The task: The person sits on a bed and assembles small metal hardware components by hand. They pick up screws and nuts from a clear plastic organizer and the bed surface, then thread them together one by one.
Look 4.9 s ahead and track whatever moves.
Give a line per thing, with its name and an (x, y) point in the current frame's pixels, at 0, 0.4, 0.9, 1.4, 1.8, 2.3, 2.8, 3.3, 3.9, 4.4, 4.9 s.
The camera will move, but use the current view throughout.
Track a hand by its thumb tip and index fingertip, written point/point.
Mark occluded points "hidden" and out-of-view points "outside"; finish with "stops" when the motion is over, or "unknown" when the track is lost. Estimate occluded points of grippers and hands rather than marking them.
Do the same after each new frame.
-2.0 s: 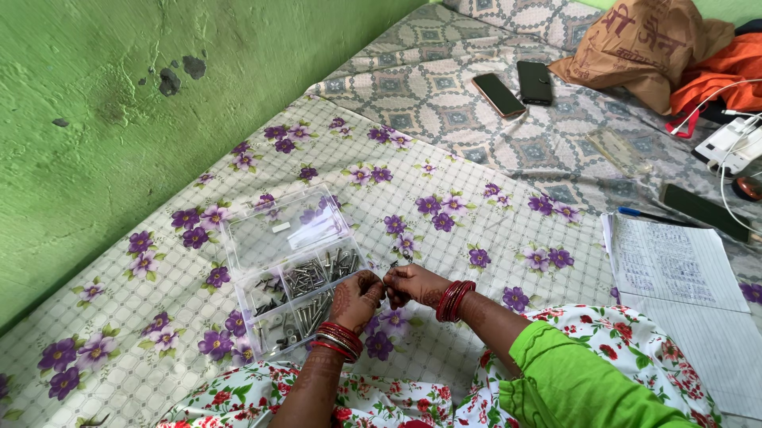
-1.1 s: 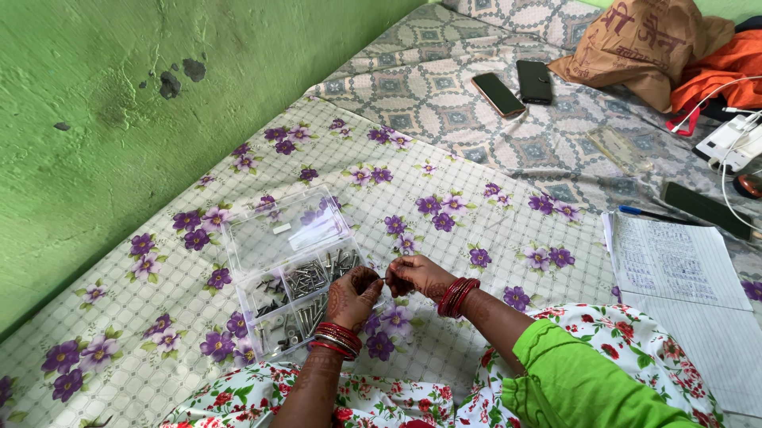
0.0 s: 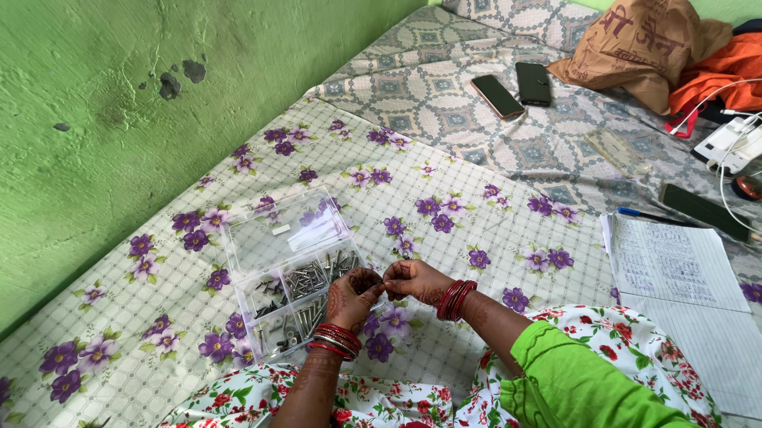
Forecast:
left hand: (385, 286)/(378, 282) (390, 290)/(385, 283) (333, 263)/(328, 259) (299, 257)/(294, 254) (300, 256)/(294, 246) (213, 282)/(208, 273) (246, 287)/(249, 277) (259, 290)/(257, 283) (365, 289)/(370, 280) (383, 294)/(380, 284) (386, 291)/(381, 283)
right hand: (386, 285)/(386, 286) (389, 290)/(387, 289) (391, 275)/(387, 277) (397, 269)/(394, 268) (399, 269)/(394, 268) (406, 255)/(401, 255) (415, 252)/(412, 251) (425, 268)/(423, 266) (427, 291)/(423, 286) (397, 284)/(396, 281) (386, 287)/(389, 271)

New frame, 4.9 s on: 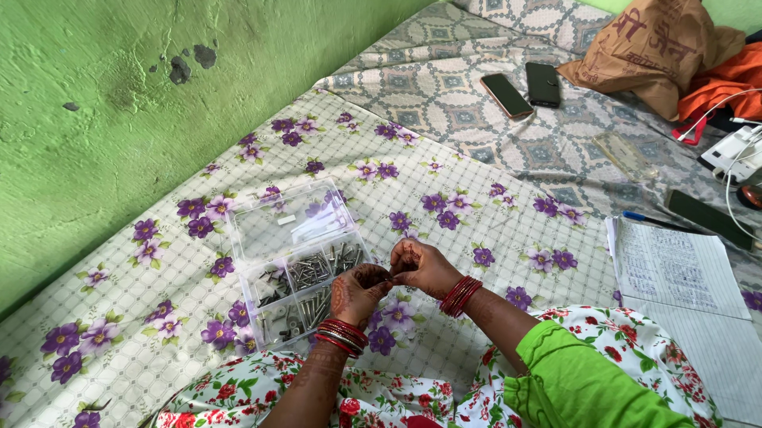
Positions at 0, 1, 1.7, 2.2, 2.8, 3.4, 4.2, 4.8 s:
small metal screw: (391, 278) (386, 275) (386, 276) (387, 277) (395, 268) (437, 230) hidden hidden
left hand: (390, 284)/(385, 275) (385, 279)/(382, 275) (386, 279)/(379, 274) (388, 279)/(380, 273) (384, 282)/(382, 276) (271, 270)/(269, 276) (295, 271)/(291, 266) (300, 270)/(298, 265)
right hand: (390, 280)/(393, 264) (392, 273)/(394, 256) (391, 273)/(393, 258) (390, 276)/(392, 260) (391, 282)/(388, 266) (436, 234)/(433, 229) (418, 270)/(399, 259) (417, 273)/(403, 267)

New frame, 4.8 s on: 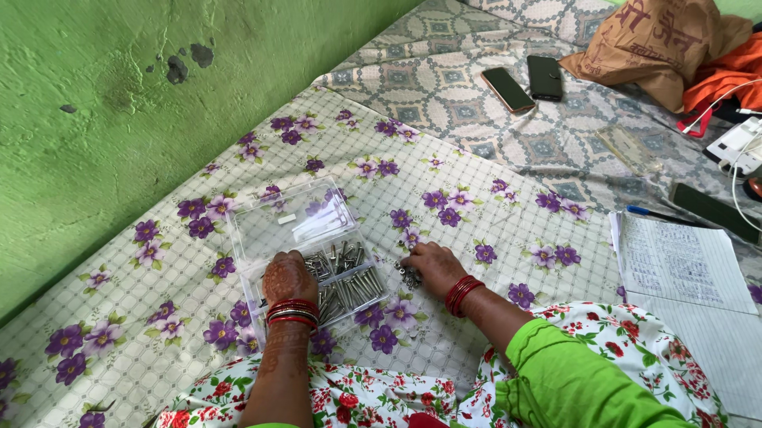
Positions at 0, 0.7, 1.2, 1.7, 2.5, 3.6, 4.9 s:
small metal screw: hidden hidden (371, 274) (388, 280) (388, 279) (387, 280) hidden
left hand: (300, 269)/(298, 264) (319, 271)/(323, 262) (366, 278)/(367, 270) (386, 284)/(383, 278) (389, 283)/(383, 279) (385, 281)/(381, 276) (280, 275)/(279, 278)
right hand: (418, 271)/(403, 265) (418, 277)/(418, 278) (404, 272)/(403, 268) (390, 280)/(392, 266) (391, 281)/(394, 265) (391, 282)/(393, 265) (441, 237)/(437, 235)

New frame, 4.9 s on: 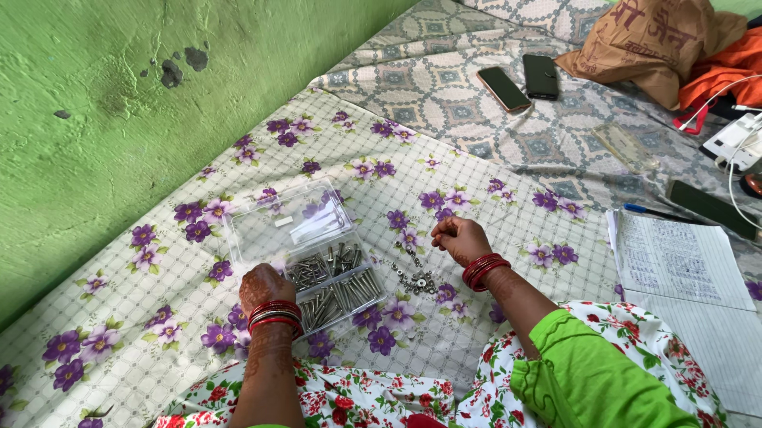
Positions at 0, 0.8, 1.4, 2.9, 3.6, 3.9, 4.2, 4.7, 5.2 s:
left hand: (278, 278)/(277, 281) (299, 271)/(297, 269) (305, 272)/(301, 267) (379, 278)/(382, 281) (379, 280)/(379, 285) (376, 272)/(378, 277) (377, 272)/(380, 275) (387, 279)/(387, 282) (379, 277)/(378, 272)
right hand: (439, 237)/(436, 236) (426, 264)/(408, 258) (413, 271)/(401, 264) (388, 280)/(387, 275) (387, 286)/(387, 280) (388, 277)/(387, 271) (390, 272)/(389, 266) (390, 280)/(388, 267) (419, 289)/(420, 285)

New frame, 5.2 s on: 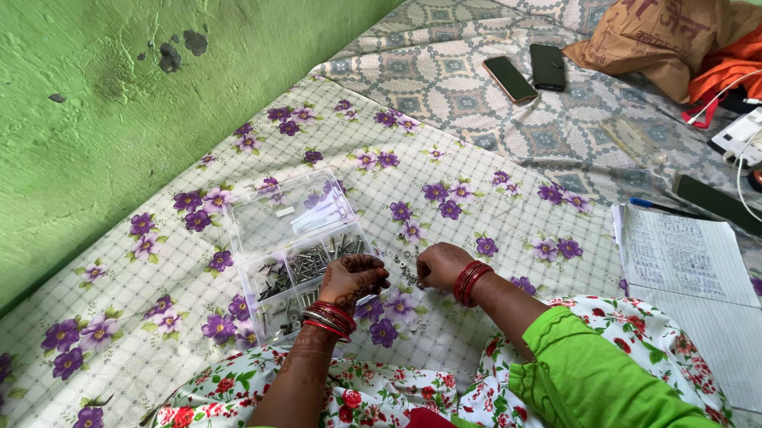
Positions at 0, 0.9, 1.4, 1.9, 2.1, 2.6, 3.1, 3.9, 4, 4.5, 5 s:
left hand: (382, 271)/(381, 266) (384, 278)/(385, 275) (387, 274)/(388, 271) (384, 272)/(386, 270) (385, 273)/(388, 269) (387, 271)/(387, 268) (269, 263)/(269, 264) (270, 266)/(272, 267) (272, 267)/(274, 266) (282, 267)/(284, 265) (288, 266)/(289, 266)
right hand: (422, 283)/(422, 279) (394, 275)/(395, 272) (393, 273)/(394, 268) (392, 274)/(393, 266) (392, 274)/(394, 267) (393, 272)/(393, 264) (420, 246)/(420, 242) (434, 272)/(423, 272) (433, 265)/(424, 262) (427, 265)/(419, 267) (423, 267)/(416, 262)

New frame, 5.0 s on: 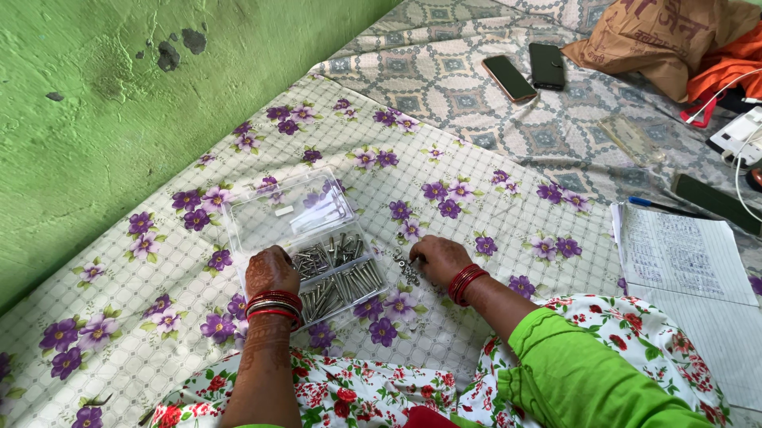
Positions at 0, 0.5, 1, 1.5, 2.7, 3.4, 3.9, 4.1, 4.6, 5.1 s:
small metal screw: hidden hidden (378, 278) (385, 274) (381, 263) hidden hidden hidden hidden hidden
left hand: (286, 265)/(287, 265) (328, 264)/(332, 258) (376, 280)/(376, 275) (381, 275)/(380, 271) (378, 264)/(378, 259) (335, 263)/(334, 257) (267, 269)/(264, 270) (271, 264)/(270, 266) (291, 263)/(288, 260) (355, 270)/(356, 263)
right hand: (421, 265)/(414, 260) (417, 269)/(416, 268) (401, 270)/(402, 264) (387, 274)/(390, 258) (388, 265)/(392, 249) (393, 260)/(397, 251) (442, 252)/(435, 253) (452, 267)/(441, 272) (426, 260)/(425, 266) (408, 264)/(406, 263)

